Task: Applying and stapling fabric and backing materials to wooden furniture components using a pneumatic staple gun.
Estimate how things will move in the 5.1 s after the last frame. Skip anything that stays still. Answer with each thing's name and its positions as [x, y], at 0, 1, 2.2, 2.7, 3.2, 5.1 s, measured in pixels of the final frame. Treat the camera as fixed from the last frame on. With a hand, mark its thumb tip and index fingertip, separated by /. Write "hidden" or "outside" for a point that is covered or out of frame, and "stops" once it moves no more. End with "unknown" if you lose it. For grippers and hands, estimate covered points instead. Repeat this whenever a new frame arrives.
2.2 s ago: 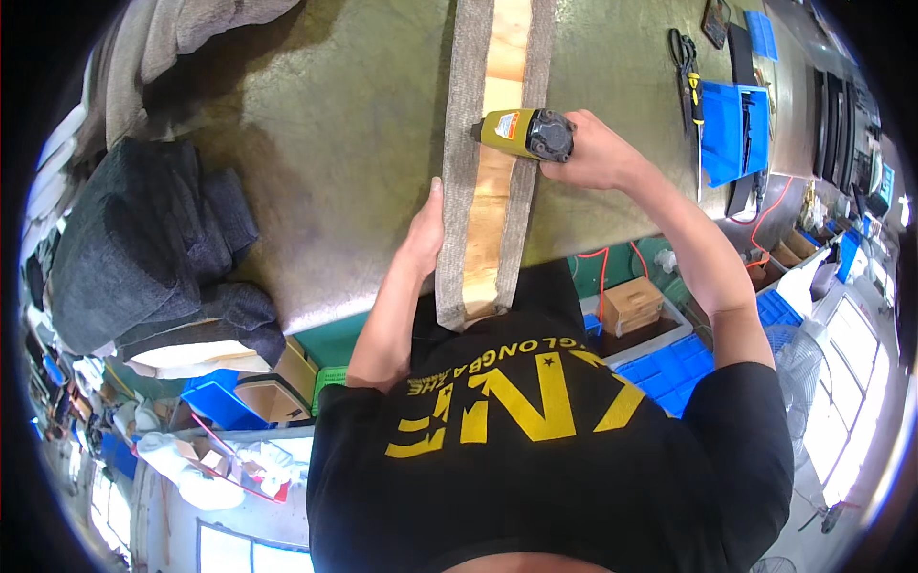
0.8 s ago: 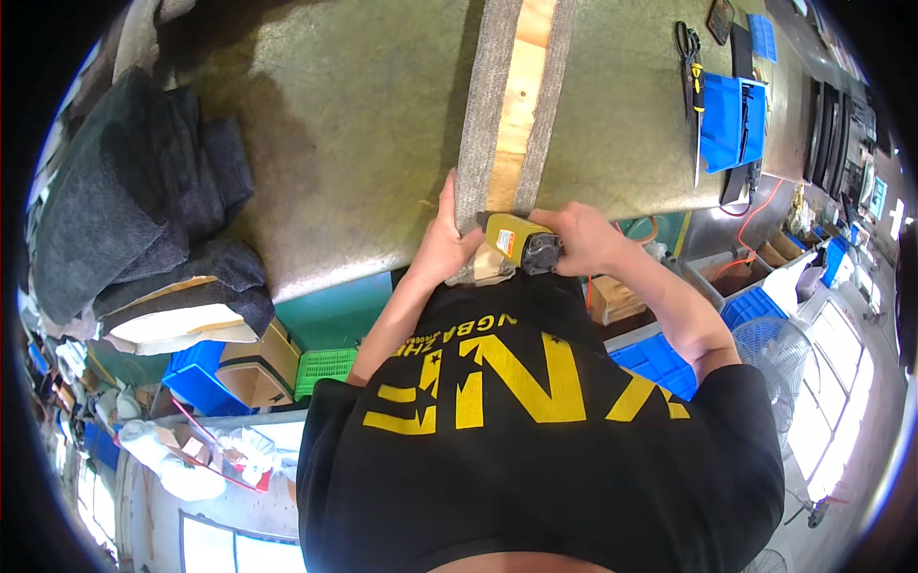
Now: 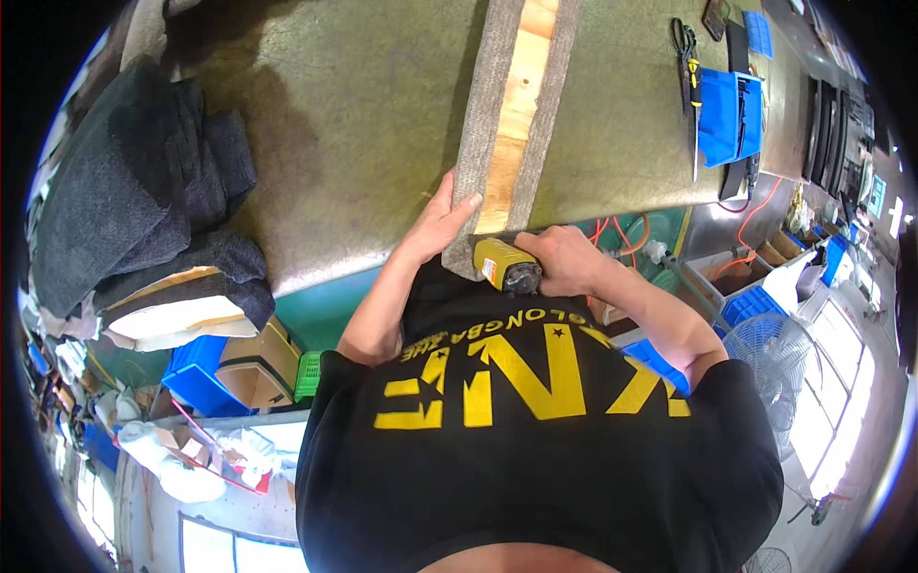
wooden panel wrapped in gray fabric: [524, 89] [529, 112] [531, 92] [522, 101] [524, 103] [589, 117]
yellow pneumatic staple gun: [508, 266] [565, 89] [515, 155] [506, 154] [505, 170] [613, 217]
left hand: [472, 191]/[466, 161] [439, 212]/[423, 200] [502, 187]/[465, 175] [495, 220]/[478, 205] [494, 224]/[479, 204] [498, 255]/[491, 232]
right hand: [535, 275]/[526, 251] [489, 188]/[459, 179] [543, 185]/[524, 163] [534, 167]/[503, 150] [537, 178]/[503, 159] [618, 242]/[610, 218]

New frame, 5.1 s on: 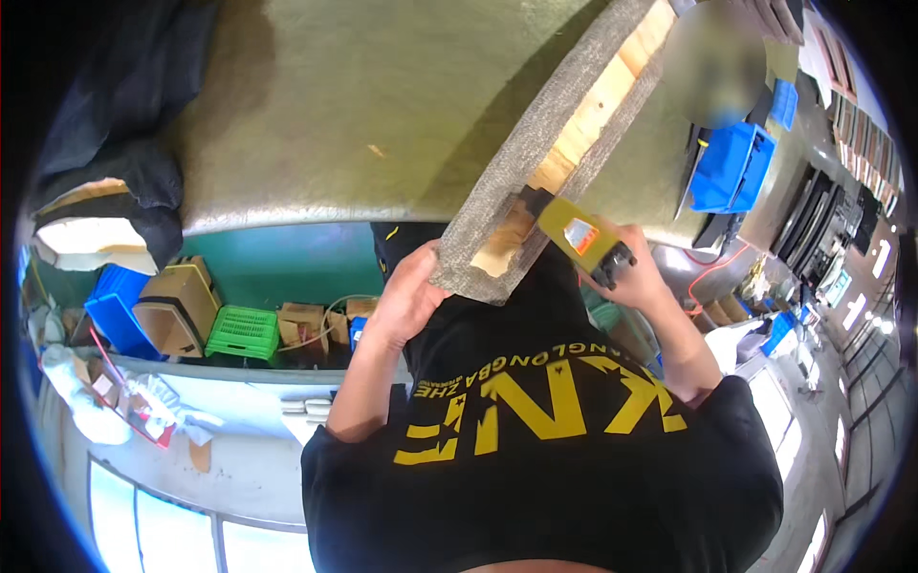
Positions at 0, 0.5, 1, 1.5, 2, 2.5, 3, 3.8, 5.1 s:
wooden panel wrapped in gray fabric: [585, 122] [581, 132] [574, 135] [576, 137] [572, 136] [577, 126] [576, 114] [560, 114] [573, 122]
yellow pneumatic staple gun: [581, 236] [573, 234] [538, 273] [539, 274] [523, 287] [589, 211] [576, 190] [584, 104] [558, 184]
left hand: [437, 247]/[436, 220] [470, 225]/[485, 207] [469, 247]/[467, 197] [476, 251]/[473, 202] [483, 273]/[487, 203] [470, 277]/[466, 214] [490, 170]/[503, 178] [504, 106]/[534, 128] [510, 186]/[502, 140]
right hand: [580, 266]/[577, 237] [572, 273]/[570, 243] [549, 304]/[542, 268] [543, 308]/[540, 276] [538, 316]/[533, 289] [582, 253]/[587, 231] [583, 224]/[586, 210] [617, 144]/[620, 141] [589, 225]/[584, 200]

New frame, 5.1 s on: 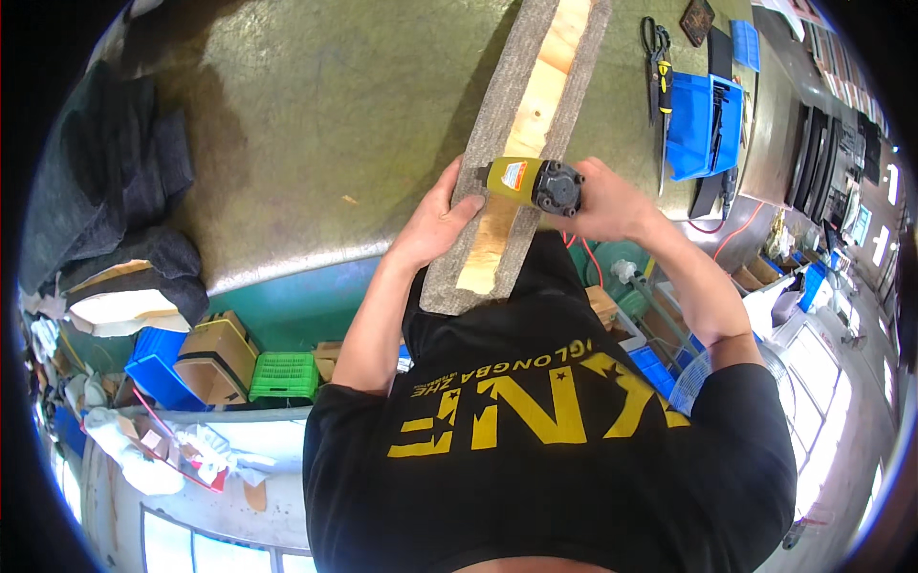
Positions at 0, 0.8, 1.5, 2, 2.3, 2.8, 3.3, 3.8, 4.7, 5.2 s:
wooden panel wrapped in gray fabric: [528, 122] [533, 125] [464, 87] [397, 147] [388, 154] [394, 146] [427, 123] [403, 139] [366, 144] [370, 144]
yellow pneumatic staple gun: [534, 183] [517, 240] [612, 129] [616, 165] [616, 165] [616, 165] [616, 165] [653, 141] [340, 165] [358, 180]
left hand: [480, 197]/[468, 155] [470, 246]/[472, 173] [440, 223]/[420, 174] [323, 257]/[295, 249] [320, 238]/[283, 243] [310, 228]/[284, 218] [311, 221]/[268, 226] [338, 217]/[297, 213] [353, 204]/[326, 198] [352, 245]/[328, 233]
right hand: [555, 218]/[548, 195] [537, 264]/[522, 235] [605, 146]/[629, 119] [418, 99]/[431, 77] [359, 159]/[329, 145] [321, 218]/[289, 214] [563, 168]/[567, 132] [644, 160]/[647, 136] [357, 202]/[369, 170] [370, 217]/[370, 185]

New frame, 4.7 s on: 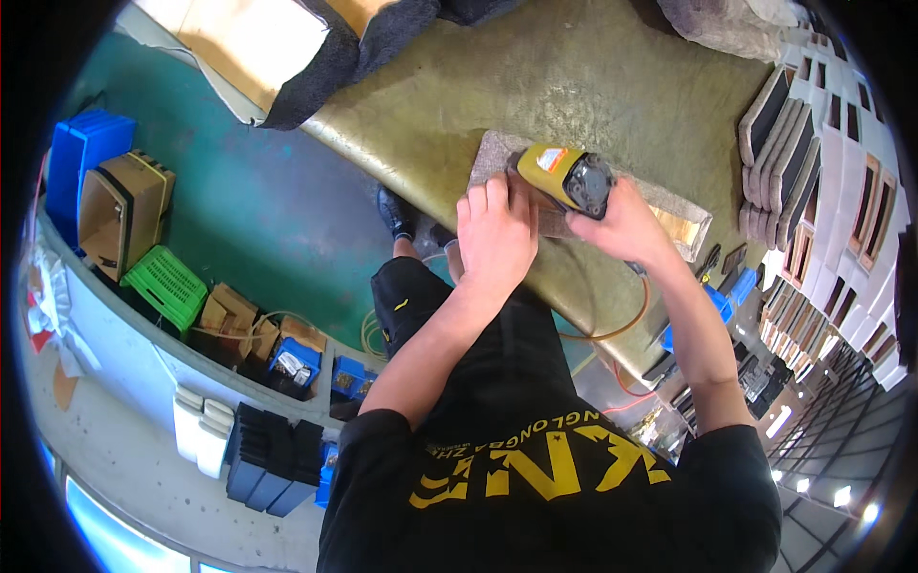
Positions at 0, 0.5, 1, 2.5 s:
yellow pneumatic staple gun: [565, 178] [558, 200] [541, 243] [621, 297]
left hand: [531, 209]/[519, 183] [484, 235]/[485, 206] [471, 240]/[481, 218] [564, 223]/[584, 187]
right hand: [573, 220]/[584, 205] [569, 238]/[576, 216] [566, 273]/[559, 242] [657, 350]/[667, 343]

